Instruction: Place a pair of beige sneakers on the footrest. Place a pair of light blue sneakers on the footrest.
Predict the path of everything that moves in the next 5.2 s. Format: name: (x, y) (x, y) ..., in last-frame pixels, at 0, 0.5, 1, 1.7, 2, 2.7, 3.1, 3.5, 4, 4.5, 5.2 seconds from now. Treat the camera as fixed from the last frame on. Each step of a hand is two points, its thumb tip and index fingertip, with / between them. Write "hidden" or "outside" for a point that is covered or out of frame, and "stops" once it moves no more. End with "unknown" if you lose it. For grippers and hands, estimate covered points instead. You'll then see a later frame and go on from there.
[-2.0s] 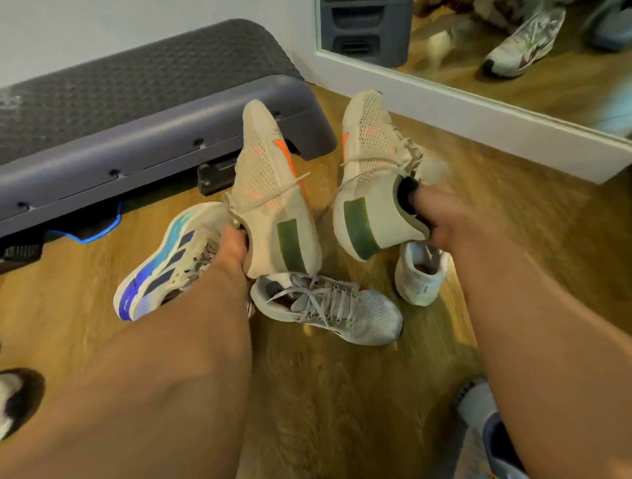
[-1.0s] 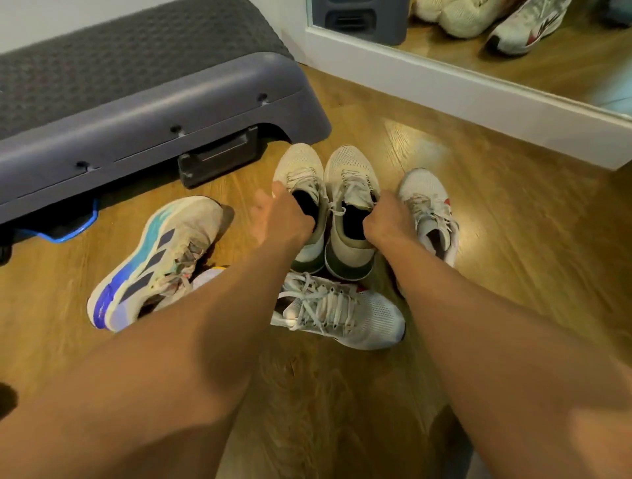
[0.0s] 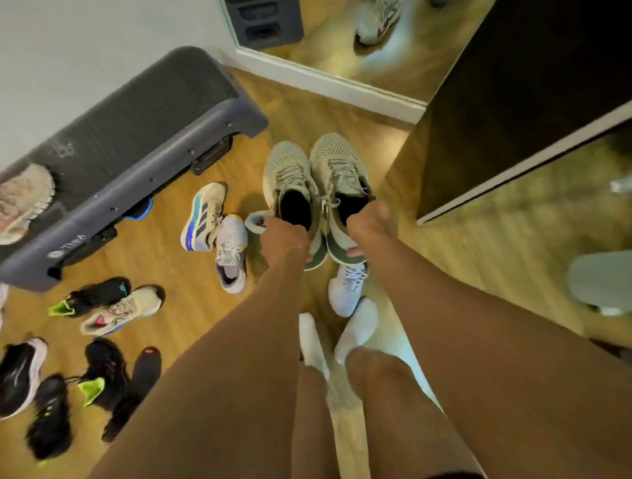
beige knit sneaker with green heel: (292, 198) (503, 292) outside outside outside outside outside outside outside outside outside
beige knit sneaker with green heel: (342, 196) outside outside hidden hidden outside outside outside outside outside hidden
left hand: (291, 231)/(285, 225) (482, 375)/(470, 342) outside outside unknown
right hand: (358, 220)/(374, 209) (602, 433)/(596, 413) outside unknown

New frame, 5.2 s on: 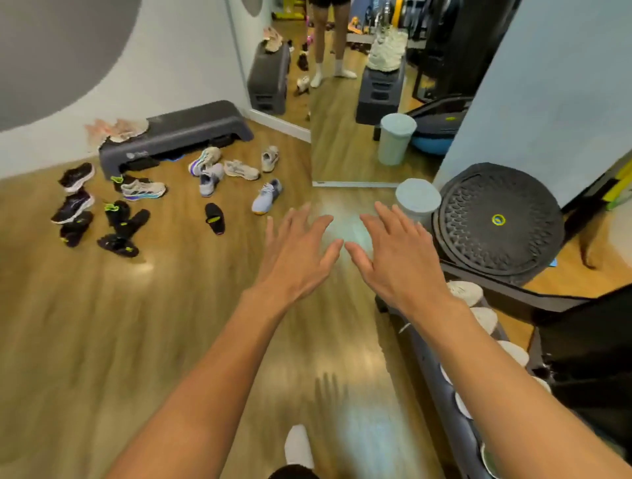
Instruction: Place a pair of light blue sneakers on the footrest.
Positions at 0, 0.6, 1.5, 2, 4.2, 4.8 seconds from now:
light blue sneaker with orange sole: (211, 179) (211, 179) (211, 179) (211, 179) (223, 178) (228, 197)
left hand: (338, 238)/(330, 214) (185, 175)/(179, 158) (161, 110)/(157, 106) (168, 106)/(166, 106) (215, 177)/(218, 176) (218, 188)/(221, 189)
right hand: (349, 242)/(364, 214) (185, 168)/(194, 153) (166, 109)/(174, 107) (170, 103)/(176, 104) (215, 169)/(217, 165) (253, 180)/(254, 179)

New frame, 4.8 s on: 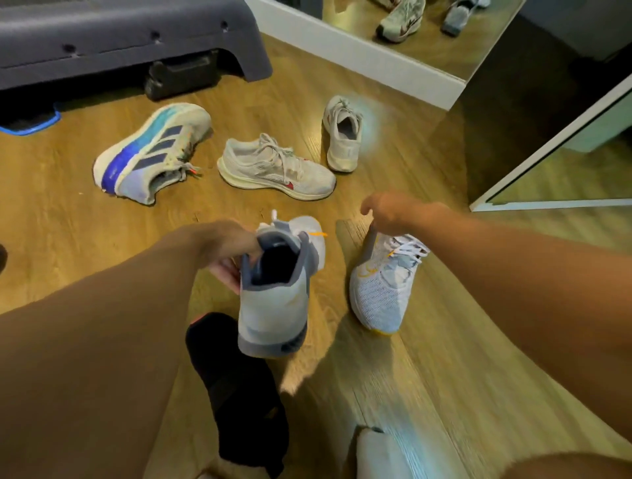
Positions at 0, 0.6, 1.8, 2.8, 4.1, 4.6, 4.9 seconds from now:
light blue sneaker with orange sole: (279, 283) (293, 284) (313, 242) (334, 252) hidden hidden hidden
light blue sneaker with orange sole: (387, 277) (384, 271) (440, 218) (384, 262) hidden hidden hidden
left hand: (249, 263)/(257, 263) (269, 269)/(276, 269) (281, 248)/(288, 241) (311, 276)/(300, 254) unknown
right hand: (373, 222)/(363, 210) (391, 221)/(371, 218) (446, 273)/(428, 272) (383, 295)/(386, 299) unknown

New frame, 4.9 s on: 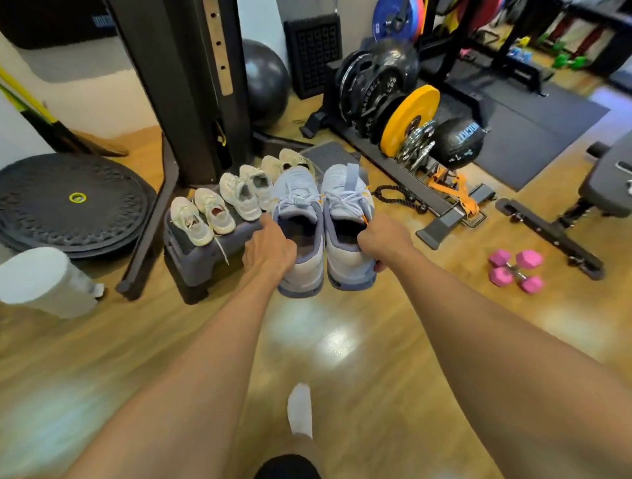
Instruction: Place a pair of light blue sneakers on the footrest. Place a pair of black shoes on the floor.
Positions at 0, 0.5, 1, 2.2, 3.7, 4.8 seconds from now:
light blue sneaker with orange sole: (298, 229) (350, 163) (350, 135) (319, 155) (397, 82) hidden
light blue sneaker with orange sole: (349, 226) (385, 174) (373, 149) (332, 161) (410, 78) hidden
left hand: (280, 243)/(264, 222) (344, 162)/(333, 152) (349, 137)/(339, 133) (327, 165)/(318, 163) (297, 113)/(270, 115) outside
right hand: (369, 238)/(371, 242) (406, 167)/(406, 168) (391, 132)/(392, 137) (348, 151)/(347, 152) (312, 93)/(278, 82) outside

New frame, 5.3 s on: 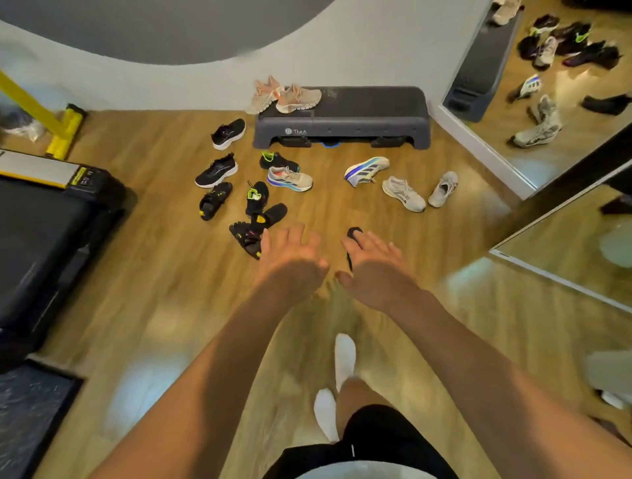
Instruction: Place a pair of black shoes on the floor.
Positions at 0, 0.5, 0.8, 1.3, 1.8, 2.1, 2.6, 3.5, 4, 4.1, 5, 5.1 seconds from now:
black slip-on shoe with yellow insole: (354, 245) (354, 245) (354, 245) (356, 249) (337, 234) (323, 225) (294, 226) (303, 224) (299, 223) (298, 226) (322, 219) (331, 205)
black slip-on shoe with yellow insole: (270, 217) (270, 217) (270, 217) (270, 217) (270, 217) (270, 217) (270, 214) (283, 222) (284, 222) (283, 222) (302, 205) (309, 191)
left hand: (322, 255)/(316, 231) (335, 204)/(332, 195) (338, 231)/(339, 223) (353, 245)/(350, 241) (334, 217)/(336, 215) (317, 214)/(320, 210) (270, 224)/(270, 210) (289, 218)/(289, 218) (275, 225)/(275, 222) (278, 225)/(277, 226) (293, 213)/(292, 215) (300, 197)/(299, 201)
right hand: (338, 269)/(342, 235) (331, 222)/(339, 215) (338, 235)/(348, 228) (349, 247)/(362, 239) (331, 223)/(330, 228) (317, 218)/(314, 221) (284, 226)/(296, 213) (293, 219)/(304, 217) (302, 229)/(302, 233) (302, 228)/(301, 233) (325, 229)/(328, 225) (334, 215)/(338, 212)

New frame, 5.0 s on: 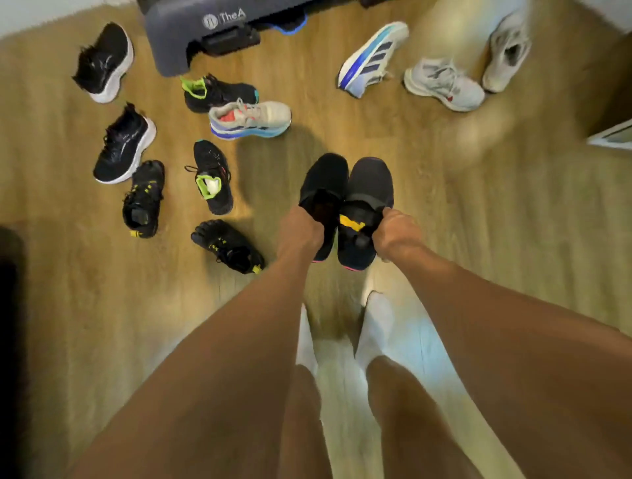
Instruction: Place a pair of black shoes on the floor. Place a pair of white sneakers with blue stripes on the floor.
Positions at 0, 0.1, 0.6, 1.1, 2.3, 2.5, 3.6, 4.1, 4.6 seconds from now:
black slip-on shoe with yellow insole: (363, 212) (391, 197) outside hidden outside outside (623, 478) outside outside
black slip-on shoe with yellow insole: (322, 202) (343, 184) hidden hidden outside outside outside outside outside
left hand: (310, 225)/(305, 225) (327, 207)/(322, 208) unknown
right hand: (383, 237)/(382, 222) (424, 227)/(419, 210) unknown

